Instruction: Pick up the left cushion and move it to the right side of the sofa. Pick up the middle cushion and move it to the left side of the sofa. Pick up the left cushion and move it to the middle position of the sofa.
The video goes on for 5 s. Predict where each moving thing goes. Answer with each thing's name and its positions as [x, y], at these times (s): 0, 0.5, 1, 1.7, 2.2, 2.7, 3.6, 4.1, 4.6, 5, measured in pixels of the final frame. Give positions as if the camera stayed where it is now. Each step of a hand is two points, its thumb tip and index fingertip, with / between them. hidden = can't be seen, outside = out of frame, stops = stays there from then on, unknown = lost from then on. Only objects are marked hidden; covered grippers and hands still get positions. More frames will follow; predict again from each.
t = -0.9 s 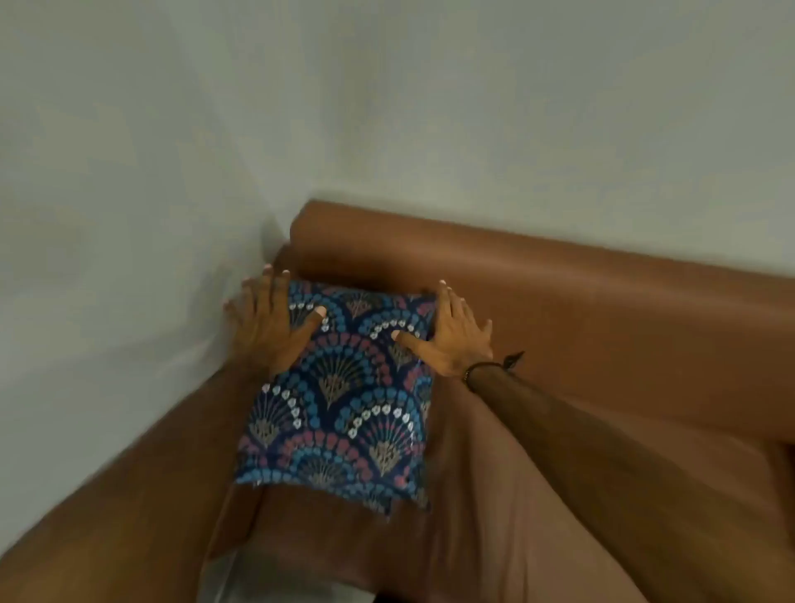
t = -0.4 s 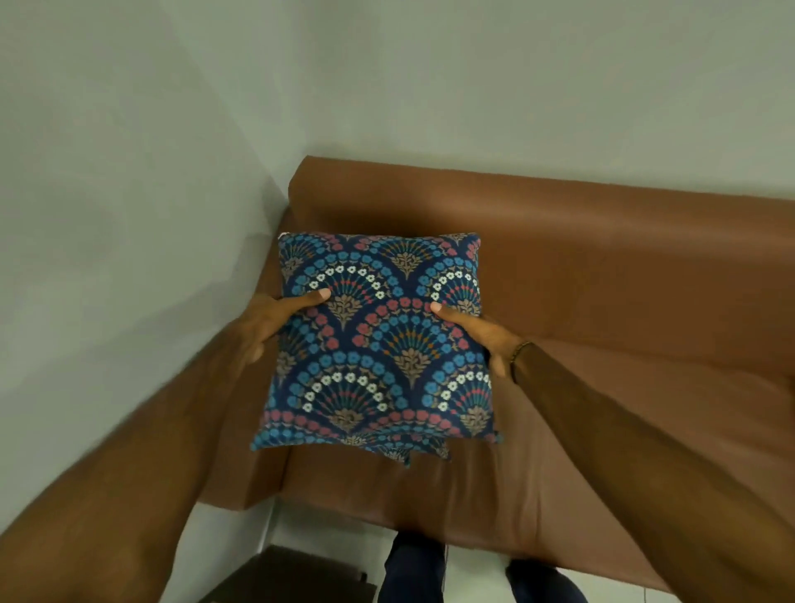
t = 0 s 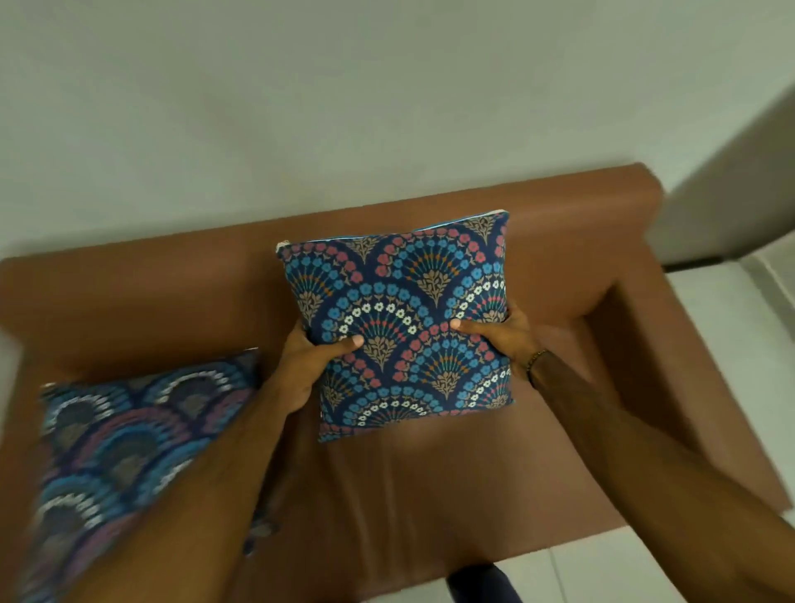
blue floral patterned cushion: [405, 326] [552, 309] [567, 308] stops
blue floral patterned cushion: [134, 460] [134, 460] [134, 460] [177, 459] [371, 341] [396, 341] [396, 341] [396, 341] [386, 341] [362, 343]
blue floral patterned cushion: hidden hidden hidden hidden [162, 468] [162, 468] [127, 385] [137, 389] [173, 398] [173, 398]
left hand: [381, 344]/[345, 314] [542, 342]/[499, 316] [424, 382]/[403, 358] [112, 430]/[62, 431] [314, 384]/[271, 351] [265, 421]/[236, 404] [131, 420]/[51, 403] [132, 426]/[66, 428] [342, 390]/[285, 360] [345, 379]/[293, 358]
right hand: [468, 329]/[489, 305] [596, 326]/[610, 304] [487, 379]/[518, 375] [176, 439]/[197, 420] [393, 378]/[418, 339] [331, 433]/[338, 437] [170, 425]/[200, 374] [173, 430]/[209, 378] [417, 368]/[451, 360] [406, 374]/[428, 338]

